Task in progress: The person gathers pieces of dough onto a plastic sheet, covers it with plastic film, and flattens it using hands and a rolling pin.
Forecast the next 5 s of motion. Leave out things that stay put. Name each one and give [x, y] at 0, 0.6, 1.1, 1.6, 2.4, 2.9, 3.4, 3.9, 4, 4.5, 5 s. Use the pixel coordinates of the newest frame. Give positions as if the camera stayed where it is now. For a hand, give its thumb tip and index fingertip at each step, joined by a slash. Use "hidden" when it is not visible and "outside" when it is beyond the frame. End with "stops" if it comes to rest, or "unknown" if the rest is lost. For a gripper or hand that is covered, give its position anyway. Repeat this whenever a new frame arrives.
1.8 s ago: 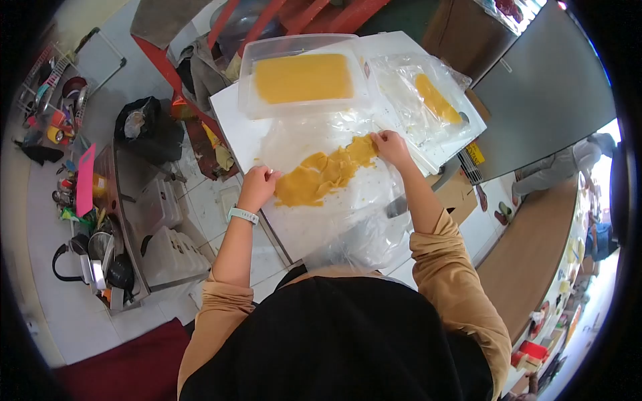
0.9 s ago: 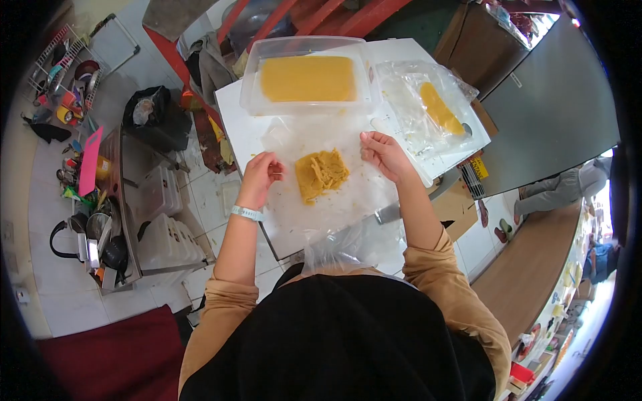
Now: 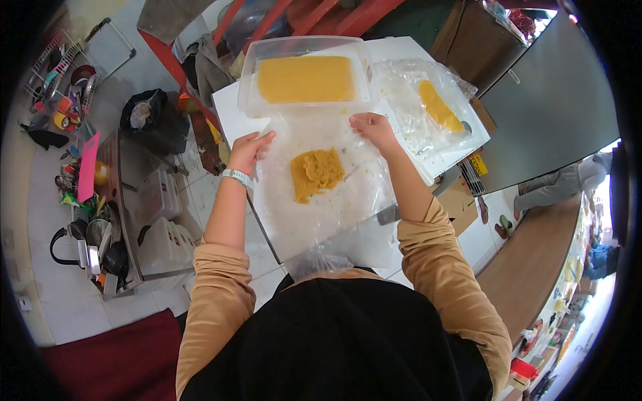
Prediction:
large clear plastic sheet: [325, 190] [321, 197] [317, 196] [326, 205] [324, 200] stops
clear plastic film: [426, 105] [426, 105] [426, 105] [426, 105] [427, 106] [443, 101] [427, 106] [425, 116] [427, 117] [383, 115] [320, 133]
flat yellow dough piece: [439, 107] [439, 107] [439, 107] [439, 107] [444, 103] [450, 104] [433, 106] [427, 117] [428, 116] [391, 95] [305, 129]
left hand: [271, 131]/[266, 135] [258, 148]/[262, 142] [284, 191]/[284, 204] [273, 201]/[277, 207] [362, 146]/[354, 130] [435, 92]/[428, 102] [393, 95]/[389, 97] [425, 108]/[420, 111] [415, 114]/[409, 118] [352, 86]/[376, 77] [271, 131]/[306, 112]
right hand: [351, 118]/[353, 118] [348, 147]/[334, 136] [358, 186]/[356, 192] [372, 188]/[373, 191] [436, 120]/[440, 118] [456, 106]/[449, 108] [464, 117]/[459, 122] [440, 104]/[448, 101] [452, 98]/[449, 100] [403, 115]/[380, 111] [354, 86]/[308, 100]

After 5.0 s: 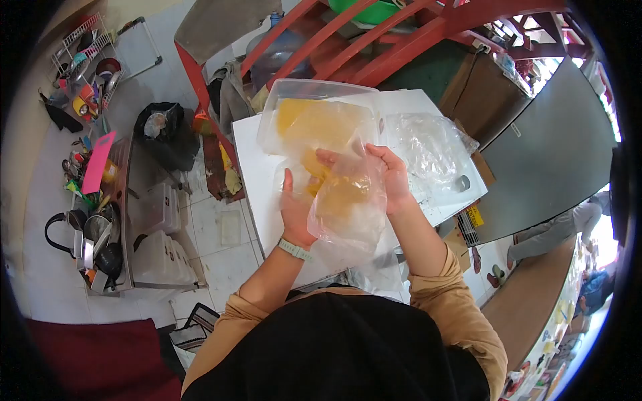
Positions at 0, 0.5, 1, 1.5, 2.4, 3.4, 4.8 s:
clear plastic film: [336, 180] [314, 173] [299, 180] [292, 178] [323, 167] [324, 167] [323, 186]
flat yellow dough piece: [323, 175] [295, 165] [287, 171] [305, 193] [316, 201] [337, 176] [338, 187]
left hand: [291, 172]/[324, 159] [253, 149]/[272, 127] [260, 140]/[285, 126] [288, 155]/[307, 156] [312, 139]/[324, 147] [246, 161]/[255, 152] [282, 153]/[291, 154]
right hand: [372, 143]/[329, 149] [383, 146]/[364, 140] [327, 252]/[322, 249] [298, 202]/[299, 181] [349, 151]/[357, 121] [366, 134]/[363, 139] [367, 143]/[358, 149]

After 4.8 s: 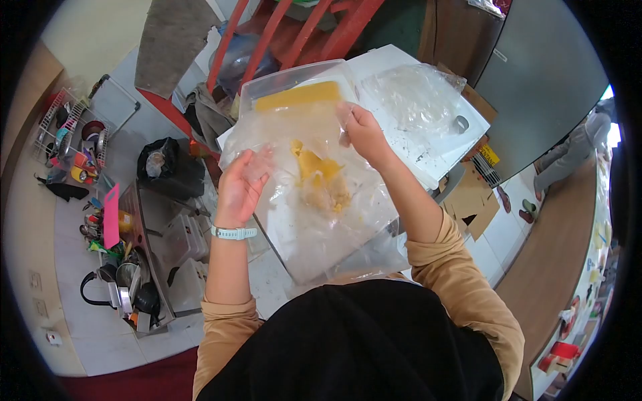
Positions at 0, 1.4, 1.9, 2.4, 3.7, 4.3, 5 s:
clear plastic film: [306, 170] [308, 160] [298, 150] [300, 152] [292, 156] [289, 157] [286, 157]
flat yellow dough piece: [316, 167] [322, 164] [303, 163] [302, 172] hidden hidden hidden
left hand: [252, 153]/[260, 151] [280, 144]/[284, 143] [266, 128]/[295, 123] [269, 135]/[286, 116] [263, 139]/[282, 130] [257, 127]/[279, 119] [253, 127]/[276, 117]
right hand: [332, 115]/[327, 124] [334, 107]/[333, 102] [301, 170]/[301, 147] [294, 166]/[292, 143] [305, 185]/[299, 172] [298, 190]/[297, 182] [290, 191]/[291, 181]

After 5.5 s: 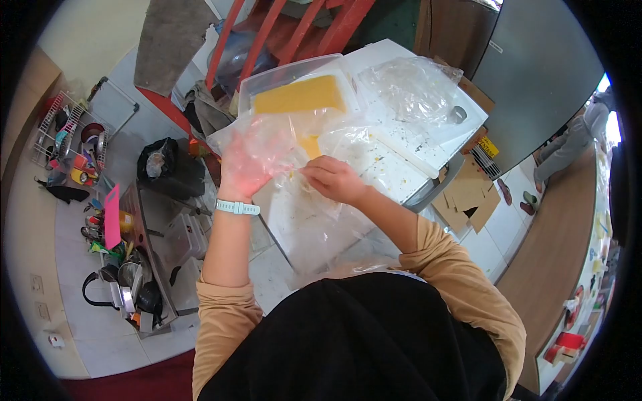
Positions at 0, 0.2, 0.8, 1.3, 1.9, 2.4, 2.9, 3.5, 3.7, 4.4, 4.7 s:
clear plastic film: [283, 150] [287, 152] [295, 148] [304, 150] [306, 136] [297, 140] [273, 134] [269, 135] [264, 141] [275, 141] [272, 142]
left hand: [239, 129]/[268, 120] [256, 137]/[267, 130] [282, 122]/[316, 129] [296, 134]/[304, 130] [278, 121]/[289, 118] [271, 122]/[290, 110] [254, 116]/[278, 110] [289, 142]/[289, 133] [285, 140]/[289, 135] [270, 128]/[293, 121] [268, 132]/[286, 121]
right hand: [310, 179]/[301, 170] [319, 164]/[314, 157] [305, 155]/[302, 139] [309, 148]/[308, 137] [311, 153]/[313, 145] [317, 153]/[318, 145] [319, 156]/[319, 151] [305, 147]/[304, 137] [297, 149]/[297, 135] [306, 155]/[308, 149] [302, 151]/[303, 143]

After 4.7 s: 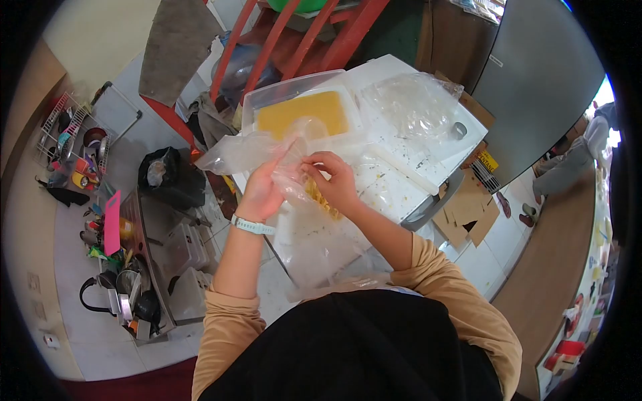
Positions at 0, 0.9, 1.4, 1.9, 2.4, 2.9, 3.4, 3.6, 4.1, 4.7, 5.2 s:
clear plastic film: [276, 158] [263, 155] [259, 146] [266, 145] [264, 151] [246, 148] [382, 111] [363, 91] [258, 142] [182, 288] [149, 295]
crinkled clear plastic film: [411, 107] [411, 107] [411, 107] [411, 107] [411, 107] [411, 107] [411, 107] [411, 107] [410, 87] [192, 266] [156, 281]
left hand: [272, 149]/[290, 138] [242, 145]/[266, 124] [257, 135]/[277, 120] [219, 127]/[235, 99] [203, 154]/[204, 121] [174, 159]/[184, 136] [391, 134]/[382, 121] [380, 104]/[369, 101] [280, 146]/[266, 135] [185, 298]/[193, 288] [148, 309]/[155, 300]
right hand: [306, 168]/[307, 160] [325, 192]/[319, 184] [324, 191]/[318, 181] [324, 160]/[328, 153] [321, 175]/[321, 169] [321, 200]/[315, 180] [387, 117]/[384, 94] [422, 107]/[439, 92] [428, 86]/[428, 85] [214, 311]/[199, 310] [150, 291]/[159, 290]

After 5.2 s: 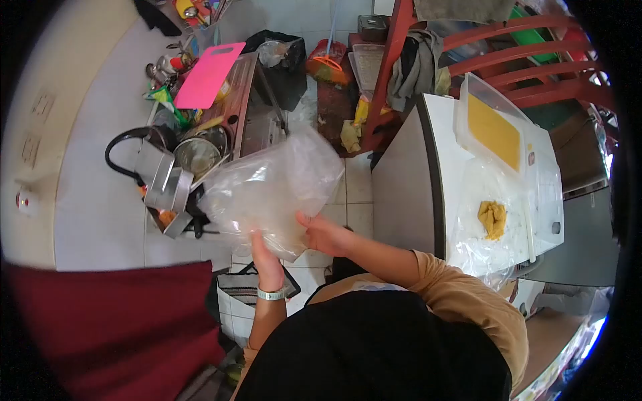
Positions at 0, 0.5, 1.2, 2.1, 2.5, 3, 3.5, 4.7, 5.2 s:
lump of yellow dough scraps: [492, 219] [492, 219] [492, 219] [492, 219] [492, 219] [492, 219] [492, 219] [492, 219] [494, 238]
clear plastic film: [263, 206] [280, 141] [290, 47] [276, 54] hidden hidden hidden hidden hidden
crinkled clear plastic film: [279, 188] [285, 136] [291, 46] [277, 53] hidden hidden hidden hidden hidden
left hand: [251, 225]/[257, 212] [290, 129]/[284, 119] [289, 46]/[282, 49] [285, 60]/[282, 63] [337, 110]/[337, 113] [357, 168]/[357, 169] [431, 213]/[427, 206] [484, 208]/[471, 223] [487, 212]/[495, 213]
right hand: [299, 211]/[285, 206] [297, 126]/[285, 124] [339, 48]/[343, 37] [337, 59]/[338, 57] [317, 46]/[318, 42] [488, 190]/[489, 186] [512, 224]/[513, 221] [526, 236]/[517, 241] [532, 246]/[528, 240]

